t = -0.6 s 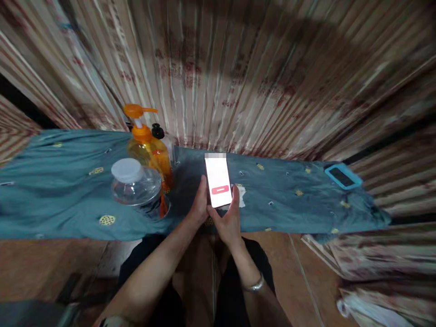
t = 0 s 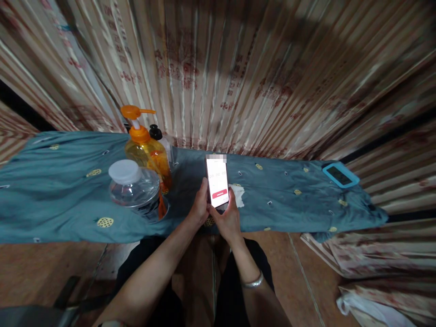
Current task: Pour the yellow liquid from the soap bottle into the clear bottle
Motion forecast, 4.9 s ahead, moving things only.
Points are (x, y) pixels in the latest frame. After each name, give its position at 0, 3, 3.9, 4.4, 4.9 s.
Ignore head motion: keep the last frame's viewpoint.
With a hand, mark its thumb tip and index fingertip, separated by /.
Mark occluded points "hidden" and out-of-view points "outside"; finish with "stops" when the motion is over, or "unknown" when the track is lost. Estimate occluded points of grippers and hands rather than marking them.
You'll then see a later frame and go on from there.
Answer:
smartphone: (217, 182) (339, 199) (344, 202) stops
large clear bottle with orange label: (138, 192) (138, 192) (142, 195) (144, 192) (166, 186)
white bottle cap: (124, 171) (124, 171) (133, 166) (139, 167) (165, 164)
left hand: (206, 176)/(221, 179) (219, 200)/(221, 210) (160, 214)/(130, 188) (163, 202)/(132, 181) unknown
right hand: (209, 205)/(231, 188) (308, 200)/(324, 196) (206, 206)/(213, 189) (218, 191)/(213, 188) (221, 193)/(218, 188)

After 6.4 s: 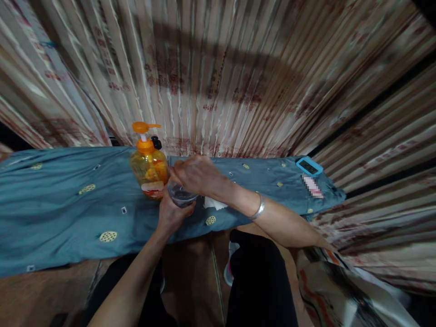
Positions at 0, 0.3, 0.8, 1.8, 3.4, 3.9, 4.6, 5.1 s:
white bottle cap: hidden hidden hidden (185, 168) (202, 213) stops
yellow soap bottle: (151, 171) (151, 171) (151, 171) (151, 171) (151, 171) (148, 177) (156, 197) (239, 212)
orange pump dispenser: (143, 134) (143, 134) (143, 134) (143, 134) (143, 134) (138, 139) (204, 164) (272, 190)
left hand: (193, 201)/(176, 185) (194, 202)/(175, 183) (194, 200)/(175, 183) (194, 200)/(176, 182) (182, 199)/(167, 179) (151, 188)/(125, 174) (175, 227)/(108, 189) (244, 238)/(223, 195)
right hand: (174, 171)/(177, 174) (171, 173)/(180, 173) (174, 176)/(191, 169) (177, 180)/(187, 163) (195, 156)/(198, 142) (131, 143)/(137, 137) unknown

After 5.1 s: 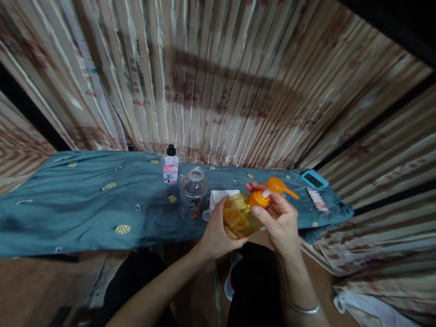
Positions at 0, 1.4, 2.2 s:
yellow soap bottle: (242, 215) (232, 186) (233, 186)
orange pump dispenser: (269, 192) (244, 163) (247, 162)
left hand: (245, 239)/(227, 197) (239, 199)/(224, 174) (240, 199)/(225, 174)
right hand: (254, 205)/(257, 187) (236, 174)/(238, 167) (241, 174)/(245, 168)

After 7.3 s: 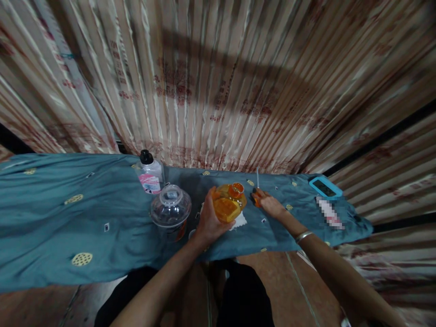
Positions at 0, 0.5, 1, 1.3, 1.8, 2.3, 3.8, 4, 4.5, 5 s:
large clear bottle with orange label: (171, 213) (171, 213) (171, 213) (171, 213) (171, 213) (172, 208) (281, 298) (279, 281) (270, 265) (265, 257)
yellow soap bottle: (228, 203) (226, 203) (232, 200) (232, 201) (229, 203) (229, 201) (235, 215) (235, 215) (228, 202) (231, 206)
left hand: (234, 222)/(215, 188) (235, 224)/(210, 187) (230, 238)/(209, 201) (232, 278)/(234, 249) (189, 245)/(117, 199) (186, 225)/(158, 196) outside/(271, 258) (243, 273)/(222, 196) (233, 212)/(224, 181) (234, 220)/(225, 198)
right hand: (260, 200)/(252, 195) (249, 202)/(252, 187) (226, 211)/(236, 199) (225, 210)/(236, 199) (223, 214)/(235, 202) (223, 221)/(240, 200) unknown

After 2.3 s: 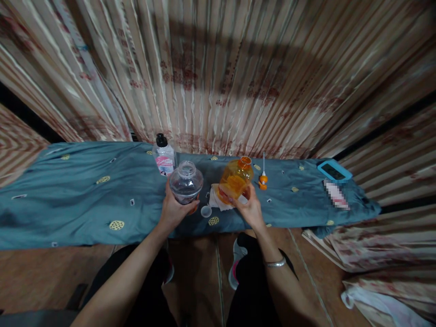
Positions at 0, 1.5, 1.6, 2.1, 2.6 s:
large clear bottle with orange label: (185, 185) (279, 243) (279, 240) (272, 230) (268, 226)
left hand: (198, 200)/(172, 176) (277, 294)/(272, 213) (248, 224)/(230, 168) (239, 188)/(230, 162) (240, 195)/(232, 177)

